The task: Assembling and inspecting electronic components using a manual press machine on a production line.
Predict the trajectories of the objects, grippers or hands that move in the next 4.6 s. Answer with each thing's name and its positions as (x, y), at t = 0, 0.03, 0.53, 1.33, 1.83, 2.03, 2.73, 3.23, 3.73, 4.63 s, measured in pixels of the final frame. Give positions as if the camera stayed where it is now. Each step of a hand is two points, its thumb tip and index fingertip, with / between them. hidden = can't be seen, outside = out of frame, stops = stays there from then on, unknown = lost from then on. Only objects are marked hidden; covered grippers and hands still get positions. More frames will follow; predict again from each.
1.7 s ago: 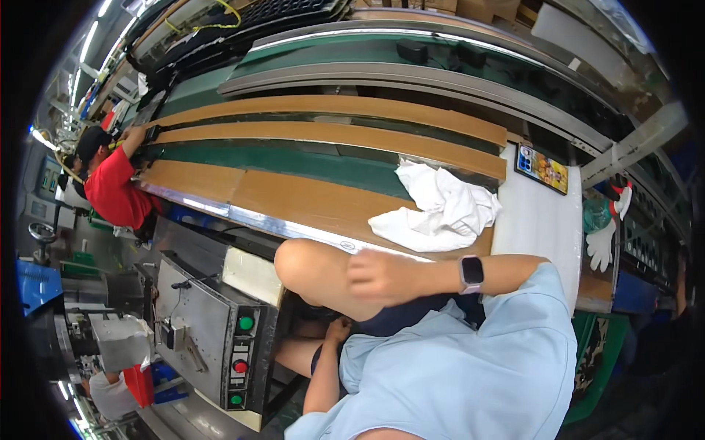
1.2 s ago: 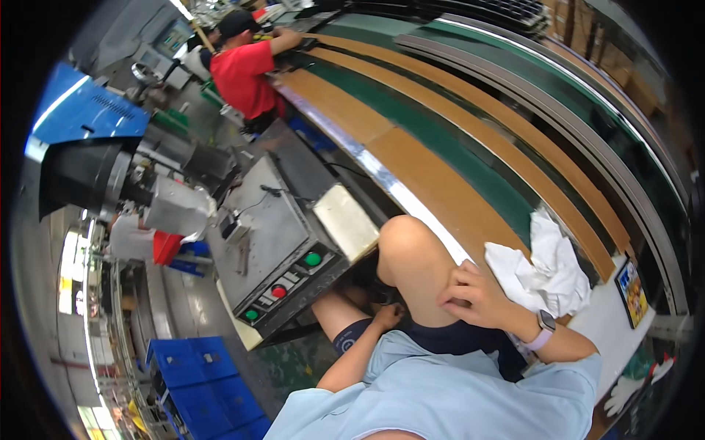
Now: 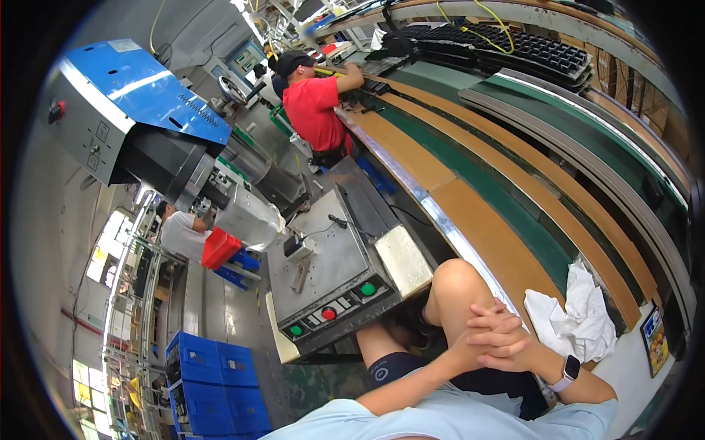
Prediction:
left hand: (485, 380)/(486, 356) (484, 380)/(484, 355) (486, 365)/(482, 337) (481, 341)/(477, 309) (491, 338)/(485, 313) (502, 316)/(491, 289) (483, 294)/(502, 269) (490, 290)/(502, 279) (498, 294)/(504, 280) (496, 292)/(501, 276)
right hand: (475, 301)/(482, 287) (480, 302)/(489, 290) (488, 307)/(499, 299) (489, 309)/(496, 299) (487, 362)/(477, 349) (491, 361)/(480, 347) (462, 283)/(454, 253) (468, 276)/(455, 253) (470, 286)/(456, 264) unknown

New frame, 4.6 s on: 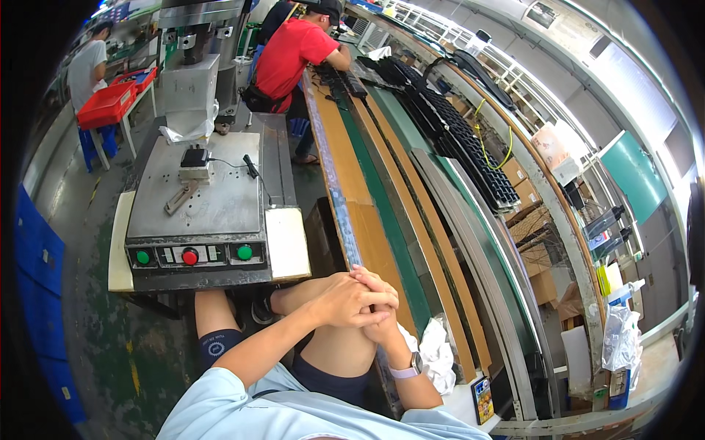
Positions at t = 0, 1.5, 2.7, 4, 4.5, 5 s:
left hand: (383, 314)/(390, 304) (383, 312)/(389, 303) (382, 314)/(389, 304) (367, 316)/(381, 305) stops

